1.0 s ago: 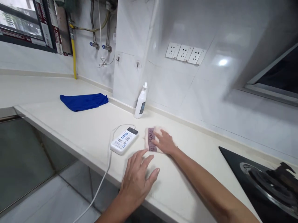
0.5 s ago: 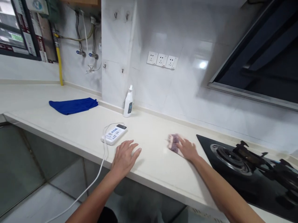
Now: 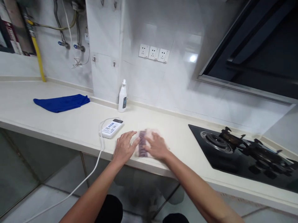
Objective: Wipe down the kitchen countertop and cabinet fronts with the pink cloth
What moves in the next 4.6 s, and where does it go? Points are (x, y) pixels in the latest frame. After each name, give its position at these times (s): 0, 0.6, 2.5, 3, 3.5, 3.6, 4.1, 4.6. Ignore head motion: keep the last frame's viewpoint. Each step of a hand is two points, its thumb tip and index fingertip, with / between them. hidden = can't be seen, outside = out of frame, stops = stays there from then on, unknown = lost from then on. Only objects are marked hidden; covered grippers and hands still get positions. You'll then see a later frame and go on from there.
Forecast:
pink cloth with purple band: (146, 143) (193, 170) (186, 175) (121, 158) (123, 158) (140, 164) (185, 177) (101, 149)
left hand: (137, 138)/(136, 133) (138, 140)/(136, 141) (186, 183)/(195, 178) (120, 165)/(123, 150) (124, 163)/(126, 152) (140, 166)/(144, 157) (180, 176)/(188, 170) (102, 153)/(104, 141)
right hand: (143, 147)/(145, 138) (198, 183)/(196, 165) (201, 166)/(199, 162) unknown

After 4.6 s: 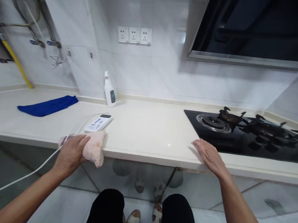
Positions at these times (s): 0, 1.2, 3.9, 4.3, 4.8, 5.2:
pink cloth with purple band: (89, 147) (163, 157) (140, 173) (101, 163) (213, 181) (185, 180)
left hand: (91, 150)/(92, 139) (145, 142)/(145, 132) (139, 142)/(137, 140) (137, 141)/(135, 139) (137, 140)/(135, 137) (138, 141)/(141, 140)
right hand: (198, 145)/(192, 144) (161, 165)/(160, 148) (141, 178)/(141, 167) (112, 170)/(107, 167) (213, 182)/(211, 177) unknown

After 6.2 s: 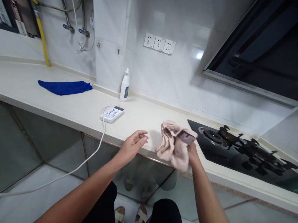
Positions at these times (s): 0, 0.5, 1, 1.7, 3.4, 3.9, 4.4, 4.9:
pink cloth with purple band: (160, 156) (168, 148) (143, 140) (179, 156) (274, 189) (176, 171) (243, 162) (173, 145)
left hand: (147, 139)/(148, 136) (168, 139)/(170, 134) (138, 152)/(142, 139) (174, 166)/(178, 150) (154, 139)/(156, 140) (158, 142)/(156, 138) (158, 142)/(156, 139) (160, 140)/(157, 132)

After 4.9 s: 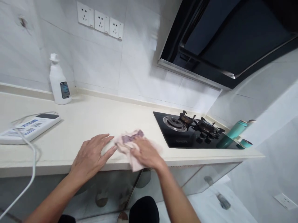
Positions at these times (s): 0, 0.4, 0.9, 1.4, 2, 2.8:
pink cloth with purple band: (134, 147) (141, 156) (162, 158) (117, 136) (106, 157) (141, 161)
left hand: (115, 148)/(114, 138) (108, 145)/(111, 140) (115, 151)/(117, 144) (108, 151)/(109, 138) (112, 178)/(112, 151) (150, 169)/(147, 145)
right hand: (130, 150)/(130, 142) (139, 166)/(141, 152) (164, 157)/(163, 150) (108, 142)/(113, 131) (162, 139)/(159, 135) (173, 152)/(170, 146)

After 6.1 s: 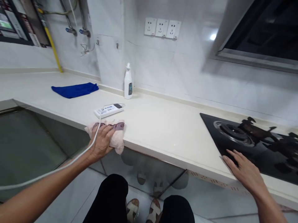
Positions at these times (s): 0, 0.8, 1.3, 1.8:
pink cloth with purple band: (109, 134) (201, 166) (159, 149) (154, 146)
left hand: (113, 142)/(115, 130) (209, 173)/(214, 167) (155, 157)/(167, 145) (154, 139)/(156, 131)

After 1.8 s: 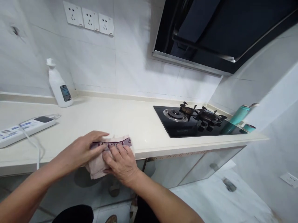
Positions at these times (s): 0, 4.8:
pink cloth with purple band: (108, 155) (167, 135)
right hand: (103, 169)/(104, 153) (170, 131)/(169, 122)

